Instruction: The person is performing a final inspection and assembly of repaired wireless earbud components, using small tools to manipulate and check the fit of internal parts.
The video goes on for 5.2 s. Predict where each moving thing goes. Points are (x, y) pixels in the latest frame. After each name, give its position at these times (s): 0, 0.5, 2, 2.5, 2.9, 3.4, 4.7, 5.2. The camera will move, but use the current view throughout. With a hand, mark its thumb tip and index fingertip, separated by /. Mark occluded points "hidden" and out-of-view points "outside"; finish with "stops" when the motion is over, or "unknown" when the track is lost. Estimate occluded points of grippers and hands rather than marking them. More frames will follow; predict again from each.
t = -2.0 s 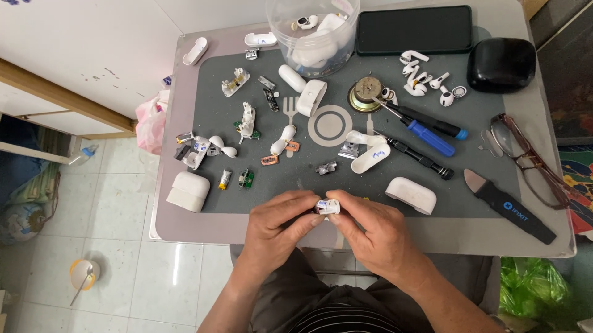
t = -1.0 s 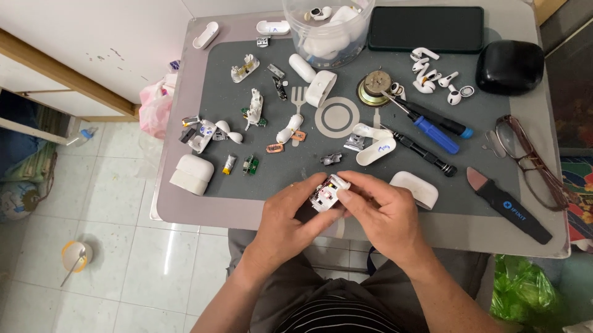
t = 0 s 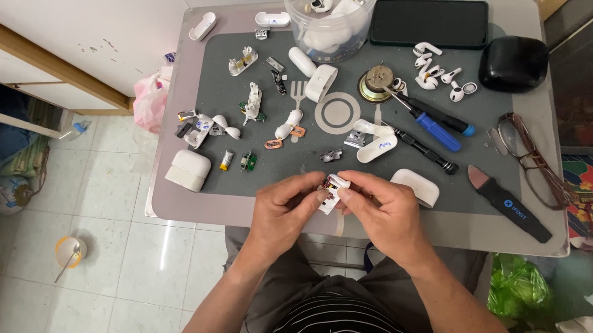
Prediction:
right hand: (343, 194)/(341, 177) (343, 190)/(340, 175) (338, 207)/(339, 164) (337, 196)/(333, 175) (337, 195)/(334, 175) (339, 197)/(336, 178) (341, 202)/(343, 171) (342, 199)/(340, 181)

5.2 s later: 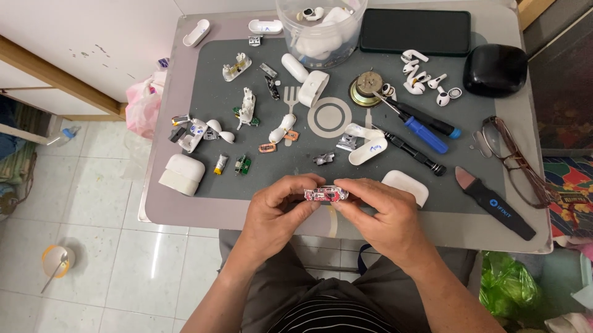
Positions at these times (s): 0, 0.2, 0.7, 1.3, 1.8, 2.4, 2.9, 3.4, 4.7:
white earbud case insert with red circuit board: (326, 194) (325, 194) (325, 197) (325, 196) (313, 193) stops
black precision screwdriver: (412, 153) (412, 153) (412, 153) (412, 153) (412, 153) (411, 156) (455, 161) (457, 151) (468, 177)
left hand: (321, 204)/(318, 184) (321, 203)/(319, 186) (324, 205)/(327, 190) (326, 203)/(327, 187) (315, 199)/(314, 185) (312, 195)/(311, 183) (314, 196)/(312, 184) (314, 197)/(312, 184) (376, 83)/(373, 82)
right hand: (336, 200)/(334, 182) (336, 202)/(333, 182) (342, 190)/(331, 181) (335, 201)/(331, 183) (382, 193)/(390, 175) (421, 163)/(416, 153) (443, 160)/(441, 144) (444, 158)/(451, 99) (460, 169)/(510, 154)

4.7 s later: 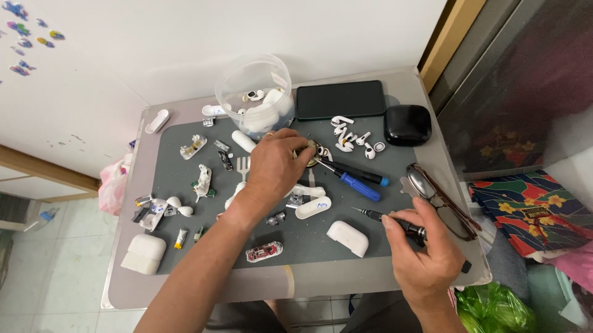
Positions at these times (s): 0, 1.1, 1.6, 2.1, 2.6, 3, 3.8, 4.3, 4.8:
black precision screwdriver: (394, 223) (401, 224) (307, 223) (290, 227) (296, 227) (305, 213) (304, 243) (292, 248) (286, 249)
left hand: (311, 148)/(309, 147) (253, 173)/(251, 172) (229, 225)/(229, 214) (230, 226)/(228, 213) (239, 228)/(238, 217) (234, 215)/(244, 214) (257, 263)/(245, 243) (253, 262)/(250, 247) (253, 262)/(256, 250)
right hand: (388, 216)/(418, 200) (397, 219)/(428, 200) (310, 219)/(331, 179) (290, 220)/(310, 185) (294, 219)/(309, 187) (301, 206)/(319, 170) (302, 235)/(304, 208) (290, 238)/(288, 217) (284, 239)/(279, 221)

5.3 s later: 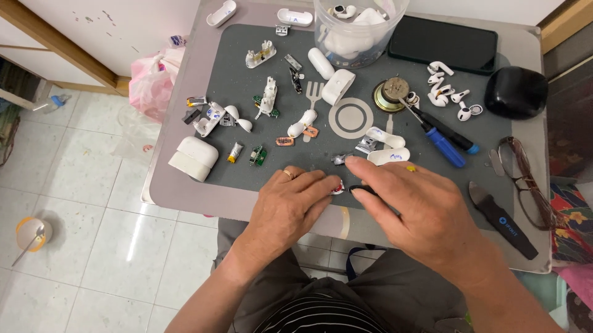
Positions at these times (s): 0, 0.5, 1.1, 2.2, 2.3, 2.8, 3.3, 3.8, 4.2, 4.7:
black precision screwdriver: (365, 189) (357, 187) (344, 190) (335, 192) (335, 191) (338, 190) (341, 188) hidden hidden hidden
left hand: (332, 194)/(338, 182) (328, 190)/(338, 183) (326, 192)/(336, 184) (322, 190)/(334, 181) (319, 187)/(326, 189) (322, 193)/(334, 182) (322, 190)/(332, 184) stops
right hand: (356, 188)/(355, 163) (347, 191)/(343, 158) (343, 191)/(345, 187) (330, 196)/(323, 179) (344, 189)/(314, 178) (337, 189)/(320, 168) (336, 198)/(321, 161) (330, 190)/(316, 159) (331, 189)/(313, 156) (328, 184)/(318, 162)

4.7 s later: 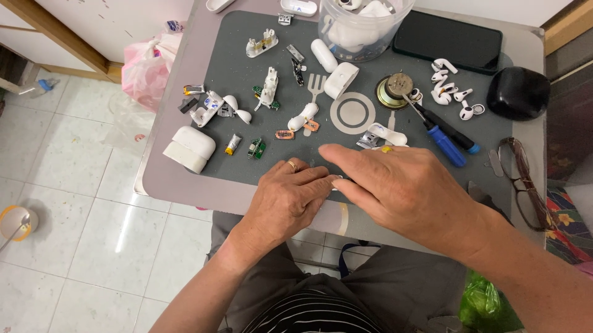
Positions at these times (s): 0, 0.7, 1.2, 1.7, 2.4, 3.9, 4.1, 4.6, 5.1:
black precision screwdriver: hidden hidden (358, 169) (478, 179) (523, 204) (472, 54) (461, 58) (464, 55) (449, 85)
left hand: (326, 183)/(337, 179) (329, 183)/(334, 176) (331, 183)/(340, 169) (328, 184)/(332, 167) (331, 180)/(337, 170) (331, 181)/(330, 165) stops
right hand: (337, 179)/(329, 155) (342, 167)/(341, 165) (339, 180)/(359, 167) (468, 160)/(493, 136) (516, 198)/(546, 178) (466, 42)/(491, 13) (454, 48)/(475, 19) (458, 44)/(481, 14) (449, 65)/(472, 36)

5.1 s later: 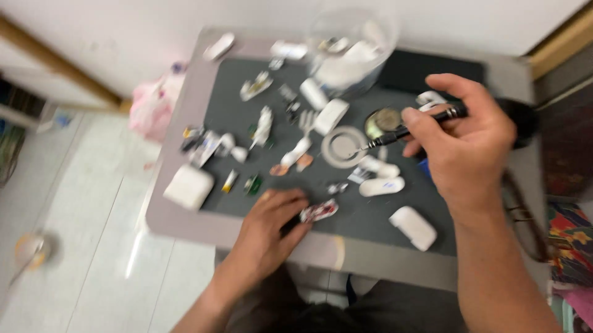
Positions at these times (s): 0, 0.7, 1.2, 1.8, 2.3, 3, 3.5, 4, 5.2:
white earbud case insert with red circuit board: (320, 212) (311, 211) (310, 211) (308, 211) (307, 210) (302, 214) (295, 216) (288, 218) hidden
black precision screwdriver: (410, 128) (335, 189) (332, 194) (335, 196) (328, 210) hidden hidden hidden hidden
left hand: (310, 221)/(308, 205) (302, 220)/(303, 204) (302, 219)/(304, 205) (303, 220)/(303, 206) (304, 219)/(303, 206) (299, 222)/(304, 204) (299, 221)/(292, 225) (298, 220)/(295, 220) (292, 218)/(291, 225)
right hand: (408, 110)/(426, 84) (325, 181)/(328, 154) (321, 184)/(323, 162) (318, 191)/(320, 173) (309, 208)/(308, 193) (288, 224)/(287, 209) (286, 220)/(255, 222) (290, 211)/(248, 206) (271, 210)/(256, 206)

